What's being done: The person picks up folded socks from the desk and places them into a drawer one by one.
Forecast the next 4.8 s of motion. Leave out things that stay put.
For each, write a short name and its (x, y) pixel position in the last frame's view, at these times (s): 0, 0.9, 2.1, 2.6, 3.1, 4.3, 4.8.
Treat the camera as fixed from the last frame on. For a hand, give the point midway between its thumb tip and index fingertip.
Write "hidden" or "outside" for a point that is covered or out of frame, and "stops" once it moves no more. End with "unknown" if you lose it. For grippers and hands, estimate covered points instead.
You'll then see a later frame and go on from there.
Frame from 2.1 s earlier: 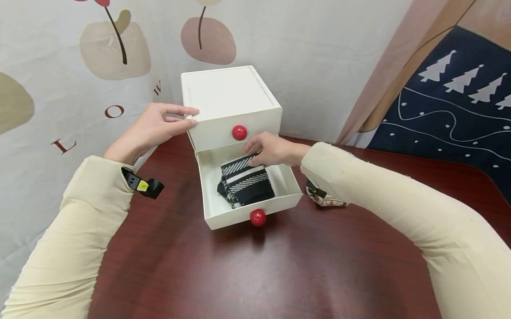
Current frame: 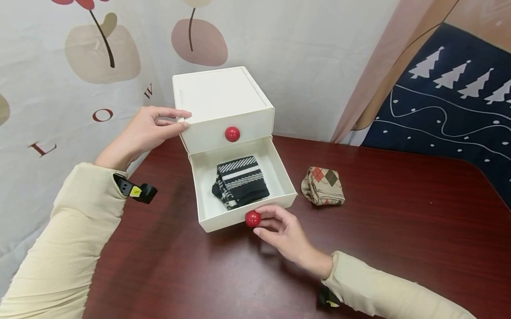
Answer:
black and white striped folded socks: (241, 182) (233, 157) hidden hidden hidden hidden hidden
white drawer with red knob: (248, 211) (239, 177) (231, 157) stops
white drawer with red knob: hidden hidden (232, 177) (232, 177) (233, 177) (244, 204) (248, 218)
right hand: (247, 223) (236, 182) (230, 159) (233, 176) (230, 178) (243, 215) (249, 233)

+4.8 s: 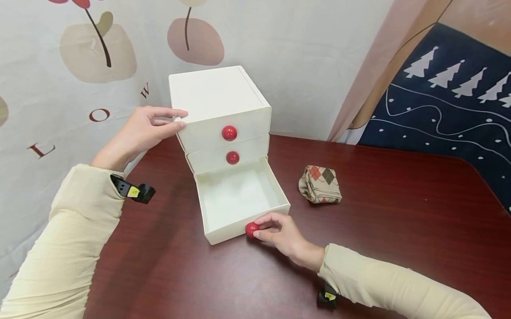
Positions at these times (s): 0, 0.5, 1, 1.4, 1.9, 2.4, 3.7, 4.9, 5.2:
beige argyle folded socks: (321, 184) (321, 184) (321, 184) (321, 184) (321, 184) (322, 185) (321, 186) (317, 174) (294, 170)
right hand: (246, 232) (249, 234) (289, 202) (314, 165) (316, 170) (312, 173) (314, 177) (310, 162) (284, 158)

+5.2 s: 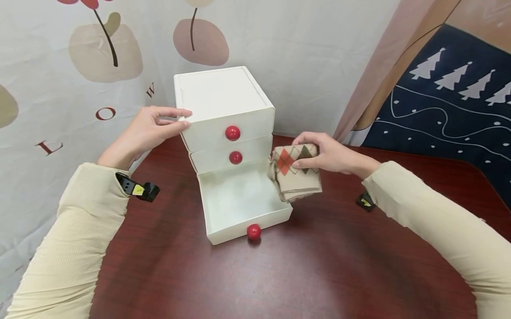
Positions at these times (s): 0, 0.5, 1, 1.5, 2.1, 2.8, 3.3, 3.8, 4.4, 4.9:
beige argyle folded socks: (296, 171) (256, 177) (241, 193) stops
right hand: (286, 159) (243, 166) (231, 181) (235, 186) (236, 184) (242, 181) (252, 202) (255, 233) (251, 235) (245, 231)

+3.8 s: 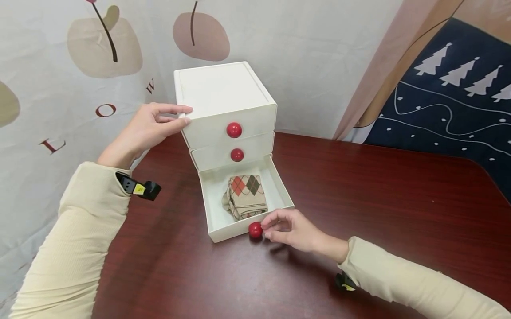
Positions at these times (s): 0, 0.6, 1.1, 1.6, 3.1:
white drawer with red knob: (250, 222) (250, 222) (248, 218) (246, 205) (236, 173)
beige argyle folded socks: (245, 197) (245, 197) (244, 194) (242, 182) hidden
right hand: (257, 231) (252, 234) (247, 230) (245, 215) (234, 174)

